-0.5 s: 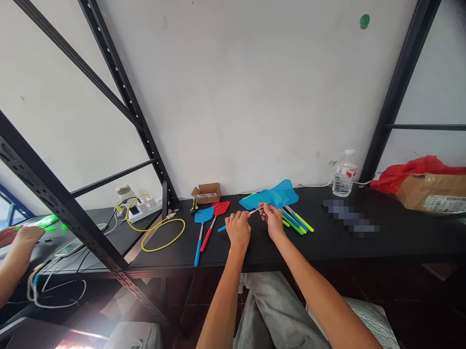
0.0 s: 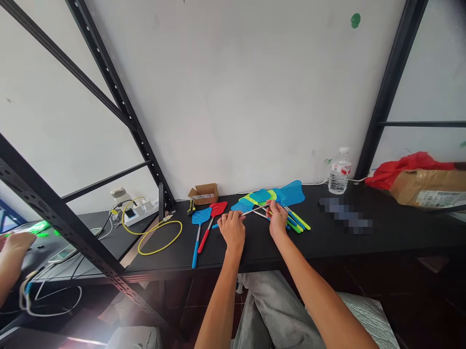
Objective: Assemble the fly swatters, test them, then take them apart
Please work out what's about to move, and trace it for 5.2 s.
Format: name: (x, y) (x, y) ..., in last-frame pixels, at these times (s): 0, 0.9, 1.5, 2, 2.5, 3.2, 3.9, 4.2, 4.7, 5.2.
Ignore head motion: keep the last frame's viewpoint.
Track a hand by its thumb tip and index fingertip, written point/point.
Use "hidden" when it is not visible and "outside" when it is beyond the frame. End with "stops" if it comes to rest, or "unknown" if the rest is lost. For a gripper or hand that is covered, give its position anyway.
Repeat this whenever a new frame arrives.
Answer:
blue telescopic fly swatter: (260, 207) (262, 206) (265, 207) (265, 207) (265, 207) (273, 206) (275, 203) (278, 203) (280, 200) (285, 198)
left hand: (241, 215)/(242, 215) (250, 216)/(250, 214) (247, 217)/(247, 216) (253, 218)/(253, 215) (253, 216)/(253, 216) (248, 217)/(249, 215) (240, 215)/(242, 214) (244, 215)/(245, 213) (252, 217)/(252, 215) (251, 216)/(250, 215)
right hand: (272, 200)/(267, 202) (257, 207)/(252, 212) (260, 205)/(254, 210) (255, 209)/(255, 220) (261, 205)/(256, 214) (273, 201)/(265, 209) (272, 201)/(264, 208) (272, 202)/(265, 208) (258, 209)/(255, 215) (269, 202)/(264, 208)

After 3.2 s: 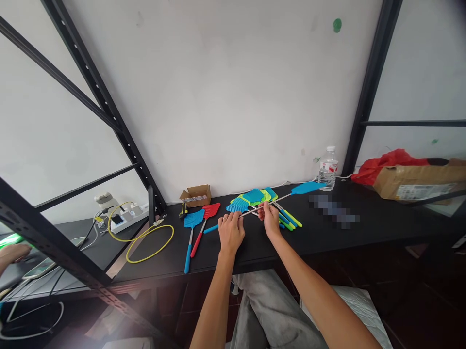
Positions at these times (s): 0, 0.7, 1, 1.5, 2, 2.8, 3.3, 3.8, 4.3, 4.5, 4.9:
blue telescopic fly swatter: (265, 206) (267, 203) (270, 202) (272, 199) (277, 197) stops
right hand: (265, 201)/(258, 209) (264, 200)/(256, 208) (264, 202)/(257, 208) (250, 209)/(248, 215) (261, 202)/(256, 208) (251, 209)/(248, 214) (258, 204)/(253, 210) stops

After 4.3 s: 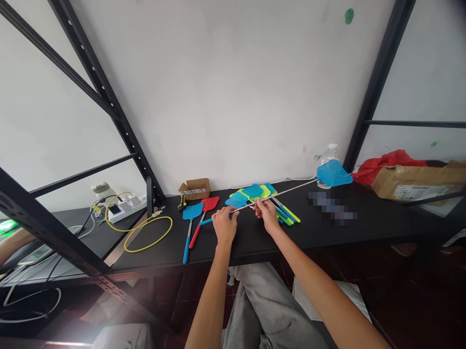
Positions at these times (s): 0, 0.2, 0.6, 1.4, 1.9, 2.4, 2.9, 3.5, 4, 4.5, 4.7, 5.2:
right hand: (258, 199)/(254, 203) (257, 199)/(254, 203) (256, 200)/(253, 203) (256, 200)/(254, 206) (249, 207)/(246, 209) (252, 204)/(249, 206) (255, 201)/(253, 204) (259, 199)/(254, 202) (260, 199)/(256, 203) (258, 200)/(253, 201) (268, 196)/(262, 196) (264, 197)/(259, 202)

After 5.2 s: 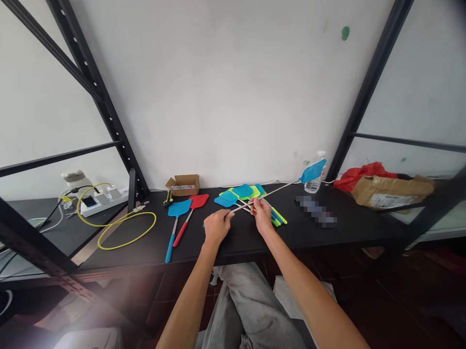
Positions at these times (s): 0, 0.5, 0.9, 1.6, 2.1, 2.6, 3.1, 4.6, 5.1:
blue telescopic fly swatter: (270, 193) (268, 192) (270, 190) (268, 165) (247, 153) (232, 162) (227, 175) (218, 190) (221, 190)
left hand: (232, 213)/(232, 213) (232, 213)/(232, 212) (234, 212)/(234, 212) (237, 213)/(228, 225) (231, 209)/(223, 223) stops
right hand: (255, 198)/(249, 202) (246, 202)/(240, 205) (253, 196)/(247, 196) (278, 131)/(270, 145) (249, 116)/(248, 139) (229, 135)/(231, 158) (219, 165)/(224, 182) (220, 171)/(217, 176) (222, 174)/(220, 179)

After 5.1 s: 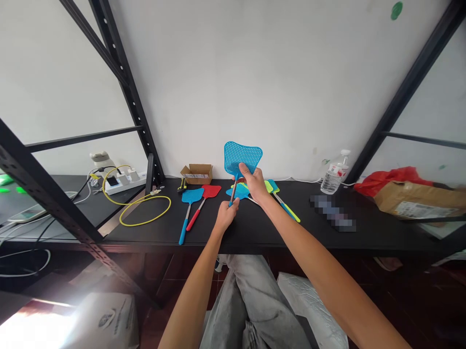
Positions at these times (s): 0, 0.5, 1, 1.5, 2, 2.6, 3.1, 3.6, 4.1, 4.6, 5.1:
blue telescopic fly swatter: (236, 180) (231, 182) (253, 168) (269, 199) hidden hidden hidden hidden hidden hidden hidden
red telescopic fly swatter: (202, 203) (202, 203) (202, 203) (202, 203) (202, 203) (201, 204) (232, 199) (244, 202) (252, 198) (254, 196) (258, 194)
pile of blue and green fly swatters: (268, 195) (268, 195) (268, 195) (268, 195) (268, 194) (278, 195) (280, 198) stops
left hand: (239, 198)/(233, 212) (237, 200)/(233, 211) (243, 203)/(238, 213) (238, 201)/(234, 212) (238, 201)/(233, 213) (210, 204)/(206, 202) (231, 202)/(231, 200) (243, 202)/(243, 201) stops
right hand: (240, 164)/(237, 169) (232, 181)/(226, 187) (246, 177)/(243, 177) (268, 196)/(269, 198) (259, 202)/(263, 192) (272, 201)/(276, 192) (245, 198)/(240, 201) (246, 196)/(244, 199) (260, 192)/(257, 194) (254, 194)/(249, 195) (254, 194)/(248, 198)

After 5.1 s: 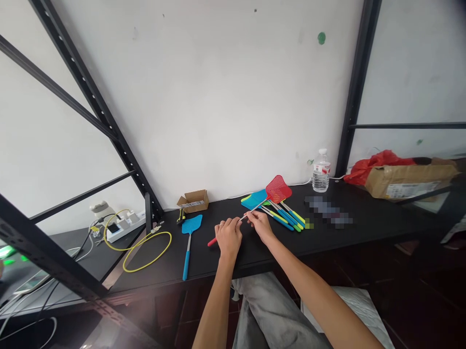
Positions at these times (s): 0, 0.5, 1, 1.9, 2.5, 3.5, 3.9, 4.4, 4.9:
red telescopic fly swatter: (252, 210) (253, 212) (255, 211) (261, 207) (262, 208) (263, 206) (263, 207) (267, 204) (278, 150)
left hand: (238, 222)/(240, 220) (235, 223)/(237, 223) (240, 223)/(242, 221) (238, 223)/(241, 221) (231, 222)/(235, 222) (232, 221)/(235, 221) (240, 222)/(240, 221) (239, 223)/(241, 220) (245, 226)/(242, 234)
right hand: (248, 212)/(244, 216) (257, 207)/(253, 210) (244, 215)/(243, 221) (241, 219)/(239, 224) (251, 210)/(248, 213) (254, 208)/(250, 211) (250, 211)/(245, 217) (260, 204)/(253, 211) (273, 153)/(265, 162)

